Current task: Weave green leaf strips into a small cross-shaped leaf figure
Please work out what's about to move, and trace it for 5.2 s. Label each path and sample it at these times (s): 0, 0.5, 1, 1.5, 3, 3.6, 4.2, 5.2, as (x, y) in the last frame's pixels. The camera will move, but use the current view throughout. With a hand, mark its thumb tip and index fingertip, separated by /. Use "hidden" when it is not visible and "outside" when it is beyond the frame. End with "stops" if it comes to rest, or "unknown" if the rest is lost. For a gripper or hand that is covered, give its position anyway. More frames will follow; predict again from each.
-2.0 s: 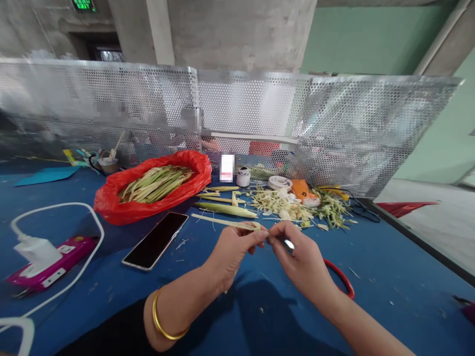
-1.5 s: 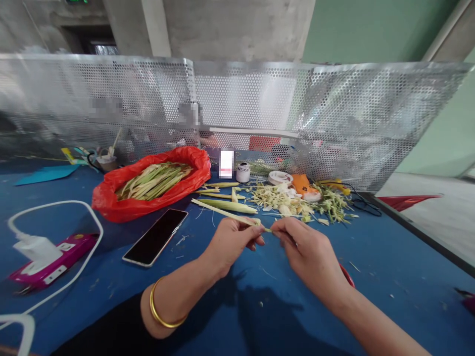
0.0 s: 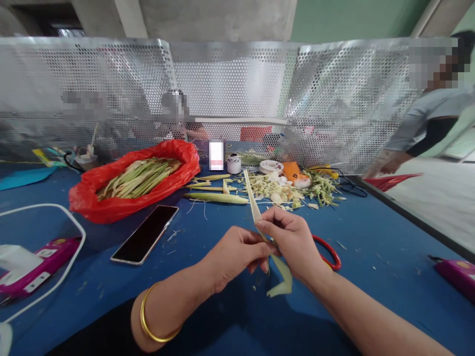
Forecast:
woven green leaf strip figure: (266, 240) (251, 223) (248, 213) (248, 214) (254, 223) (258, 225) (247, 215) (233, 200)
left hand: (279, 246)/(273, 264) (254, 211)/(256, 223) (251, 208)/(256, 213) (256, 217)/(258, 217) (264, 225)/(265, 233) (262, 222)/(265, 228) (253, 214)/(253, 216) (239, 204)/(237, 202)
right hand: (257, 220)/(262, 228) (254, 226)/(266, 238) (264, 216)/(262, 222) (249, 231)/(256, 248) (257, 217)/(254, 225) (268, 207)/(267, 213) (246, 230)/(255, 248) (246, 242)/(243, 252)

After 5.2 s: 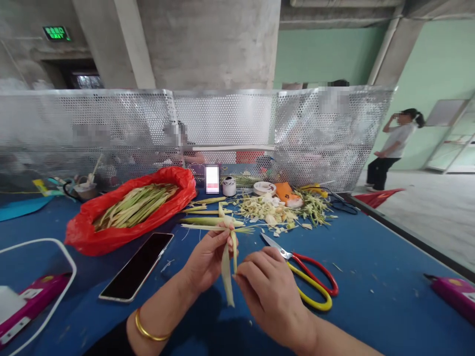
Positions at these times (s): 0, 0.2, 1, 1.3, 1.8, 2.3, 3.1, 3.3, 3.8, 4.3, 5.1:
woven green leaf strip figure: (227, 226) (226, 228) (242, 241) (253, 241) (252, 244) (246, 247) (243, 245) (253, 262) (257, 270) (231, 247) (240, 251)
left hand: (233, 230)/(231, 228) (233, 228)/(231, 227) (248, 242)/(250, 246) (253, 253)/(258, 238) (253, 250)/(255, 242) (249, 246)/(252, 246) (248, 242)/(250, 244) (265, 267)/(266, 278) (267, 271)/(265, 285) (237, 238)/(242, 238) (248, 246)/(251, 244)
right hand: (241, 269)/(238, 280) (246, 267)/(245, 281) (250, 248)/(251, 259) (250, 243)/(256, 249) (255, 245)/(257, 245) (255, 245)/(253, 248) (263, 237)/(259, 240) (253, 245)/(257, 263) (258, 243)/(260, 249) (239, 284)/(227, 279) (256, 253)/(253, 256)

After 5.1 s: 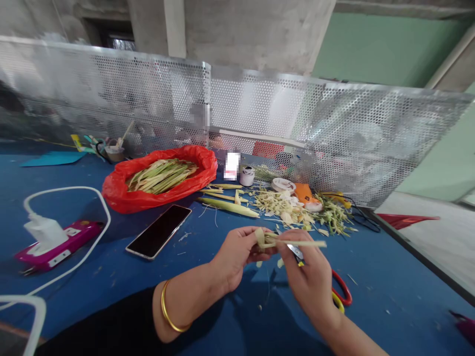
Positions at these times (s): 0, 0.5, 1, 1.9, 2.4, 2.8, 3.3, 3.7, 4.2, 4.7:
woven green leaf strip figure: (261, 238) (263, 240) (265, 239) (251, 223) (270, 242) (277, 248) (264, 233) (261, 231) (263, 233) (264, 235)
left hand: (270, 235)/(273, 234) (272, 233)/(275, 233) (275, 236)/(274, 232) (261, 223)/(258, 219) (275, 247)/(271, 242) (285, 252)/(282, 255) (272, 235)/(272, 236) (271, 233)/(268, 234) (272, 235)/(269, 236) (270, 240)/(266, 237)
right hand: (280, 244)/(276, 245) (277, 232)/(273, 235) (277, 232)/(275, 235) (268, 245)/(267, 233) (284, 236)/(279, 241) (280, 231)/(287, 250) (276, 240)/(276, 240) (278, 241)/(282, 239) (287, 242)/(281, 239) (283, 241)/(295, 265)

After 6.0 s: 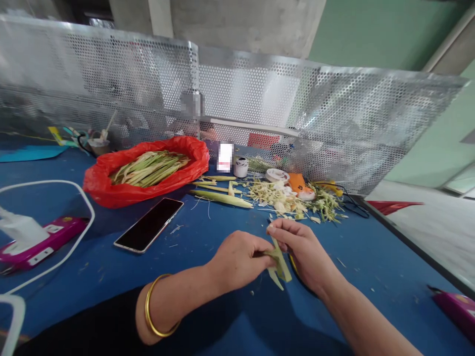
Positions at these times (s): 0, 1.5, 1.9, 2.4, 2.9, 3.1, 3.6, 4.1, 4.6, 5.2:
woven green leaf strip figure: (275, 256) (254, 228) (254, 230) (252, 215) (248, 214) (256, 226) (255, 224) (261, 223) (266, 234) (274, 243)
left hand: (273, 262)/(269, 275) (260, 223)/(267, 228) (254, 214)/(267, 224) (263, 227)/(264, 215) (260, 220)/(260, 216) (269, 231)/(267, 225) (266, 226)/(263, 225) (269, 209)/(270, 222) (271, 226)/(276, 236) (282, 237)/(281, 253)
right hand: (267, 228)/(272, 238) (266, 235)/(260, 238) (267, 229)/(260, 224) (251, 240)/(249, 249) (264, 227)/(263, 236) (272, 220)/(272, 226) (284, 213)/(286, 213) (270, 207)/(263, 223) (274, 206)/(278, 218) (277, 207)/(279, 193)

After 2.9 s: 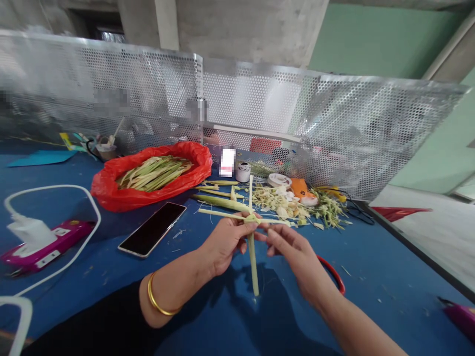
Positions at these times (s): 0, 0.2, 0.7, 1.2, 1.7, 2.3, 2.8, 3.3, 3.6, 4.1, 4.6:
woven green leaf strip figure: (251, 220) (258, 231) (257, 229) (263, 228) (269, 240) (277, 250) (280, 250) (281, 257) (283, 262) (260, 206) (265, 214)
left hand: (262, 225)/(263, 221) (271, 237)/(269, 230) (268, 232)/(265, 231) (271, 215)/(273, 228) (274, 232)/(279, 242) (285, 244)/(284, 259) (293, 245)/(290, 271) (291, 252)/(295, 279) (290, 260)/(291, 288) (271, 215)/(273, 207) (275, 215)/(275, 211)
right hand: (266, 233)/(266, 242) (275, 225)/(274, 232) (286, 219)/(289, 219) (273, 213)/(266, 228) (276, 212)/(280, 224) (279, 213)/(282, 199) (269, 224)/(277, 233) (268, 223)/(279, 233) (266, 226)/(276, 235) (272, 224)/(269, 231) (264, 229)/(259, 233)

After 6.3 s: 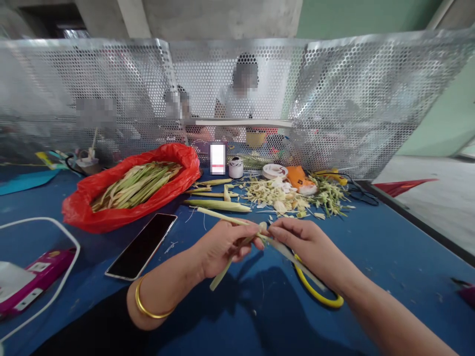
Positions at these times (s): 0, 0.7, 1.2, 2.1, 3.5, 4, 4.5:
woven green leaf strip figure: (262, 231) (265, 247) (276, 267) (256, 219) (253, 217) (258, 228) (257, 240)
left hand: (264, 227)/(267, 235) (273, 248)/(269, 253) (282, 271)/(289, 284) (265, 226)/(267, 221) (260, 221)/(258, 216) (266, 231)/(260, 232) (261, 237)/(262, 249)
right hand: (268, 228)/(270, 244) (265, 227)/(274, 241) (260, 242)/(261, 247) (276, 226)/(276, 236) (259, 242)/(264, 261) (262, 238)/(268, 254) (262, 234)/(260, 244)

